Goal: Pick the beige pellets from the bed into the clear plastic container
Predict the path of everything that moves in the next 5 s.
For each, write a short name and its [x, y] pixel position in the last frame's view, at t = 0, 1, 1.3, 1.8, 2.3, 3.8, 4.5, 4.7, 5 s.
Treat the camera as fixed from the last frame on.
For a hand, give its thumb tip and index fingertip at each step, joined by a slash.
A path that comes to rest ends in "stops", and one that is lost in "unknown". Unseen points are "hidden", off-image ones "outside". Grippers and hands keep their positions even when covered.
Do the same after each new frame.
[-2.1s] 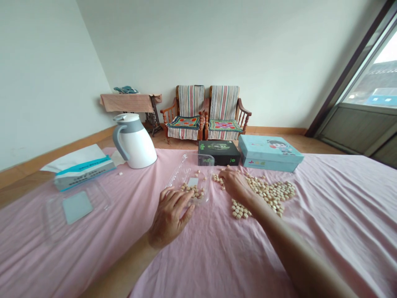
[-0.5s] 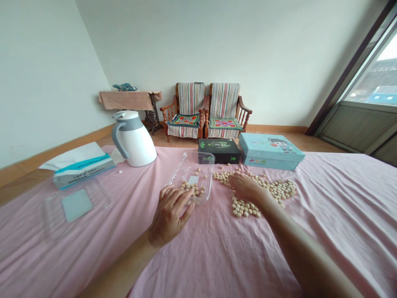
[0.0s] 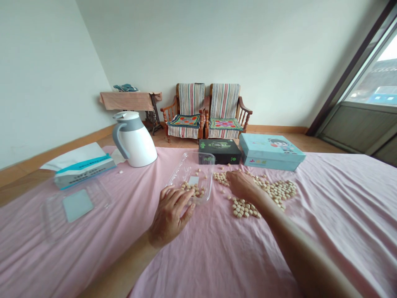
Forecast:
right hand: [230, 182]/[227, 183] [216, 175]/[212, 171] [225, 183]/[222, 185] [225, 185]/[221, 185] [230, 189]/[227, 190] [230, 181]/[227, 181] [237, 193]/[233, 194] [235, 193]/[230, 192] [225, 172]/[219, 168]

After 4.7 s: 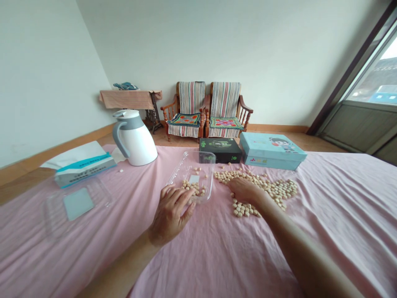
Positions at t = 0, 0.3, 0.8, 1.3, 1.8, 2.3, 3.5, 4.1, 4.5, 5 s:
clear plastic container: [194, 176] [193, 177] [194, 176] [193, 176] [194, 180] [199, 184] [209, 197] [209, 197] [209, 197] [220, 193]
left hand: [193, 205]/[197, 192] [193, 205]/[197, 193] [192, 205]/[196, 192] [193, 204]/[197, 191] [192, 204]/[196, 192] [191, 203]/[196, 193] [208, 178]/[210, 175] [238, 207]/[243, 204] [227, 204]/[231, 195] [213, 207]/[215, 198]
right hand: [236, 192]/[230, 191] [225, 171]/[220, 167] [232, 192]/[228, 192] [217, 177]/[211, 174] [236, 180]/[233, 182] [251, 181]/[248, 177] [248, 184]/[245, 183] stops

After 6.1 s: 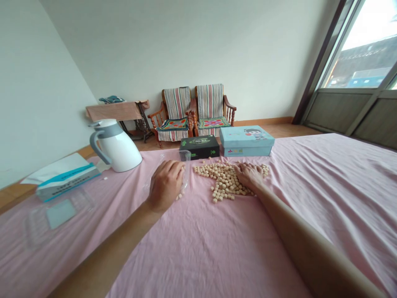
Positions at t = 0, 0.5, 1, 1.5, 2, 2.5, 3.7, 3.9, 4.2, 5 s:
clear plastic container: [173, 177] [173, 177] [173, 177] [173, 177] [173, 177] [173, 177] [177, 172] [180, 172] [174, 172] [174, 172]
left hand: [184, 171]/[186, 168] [217, 205]/[217, 202] [198, 177]/[200, 176] [207, 184]/[213, 182] [212, 190]/[218, 192] [208, 189]/[213, 190] [170, 180]/[167, 181] [175, 182]/[175, 177] [212, 206]/[211, 200] [198, 173]/[201, 168]

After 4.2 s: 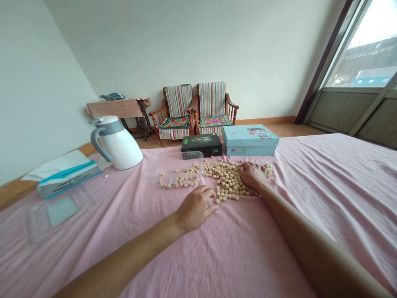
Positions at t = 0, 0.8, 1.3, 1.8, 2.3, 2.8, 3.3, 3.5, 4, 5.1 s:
left hand: [216, 206]/[215, 200] [201, 172]/[205, 167] [215, 190]/[220, 192] [188, 166]/[191, 161] [186, 175]/[183, 173] [220, 203]/[225, 202] [203, 179]/[206, 179] [184, 158]/[185, 156] [219, 195]/[221, 195] [223, 204]/[224, 202]

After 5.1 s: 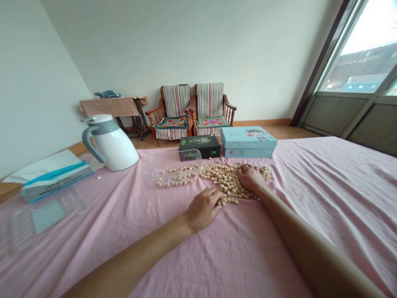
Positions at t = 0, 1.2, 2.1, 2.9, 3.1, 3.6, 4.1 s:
left hand: [222, 208]/[223, 205] [222, 203]/[225, 203] [218, 193]/[223, 192] [186, 162]/[188, 159] [179, 159]/[181, 153] [229, 211]/[227, 206] [219, 196]/[223, 196]

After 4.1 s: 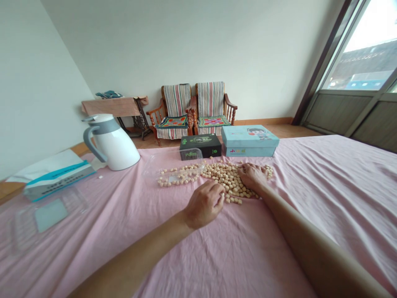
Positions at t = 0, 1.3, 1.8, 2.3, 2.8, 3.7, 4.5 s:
left hand: [220, 195]/[225, 195] [227, 203]/[230, 204] [190, 161]/[193, 157] [226, 201]/[234, 196] [221, 192]/[225, 191] [231, 209]/[244, 203] [226, 199]/[229, 200]

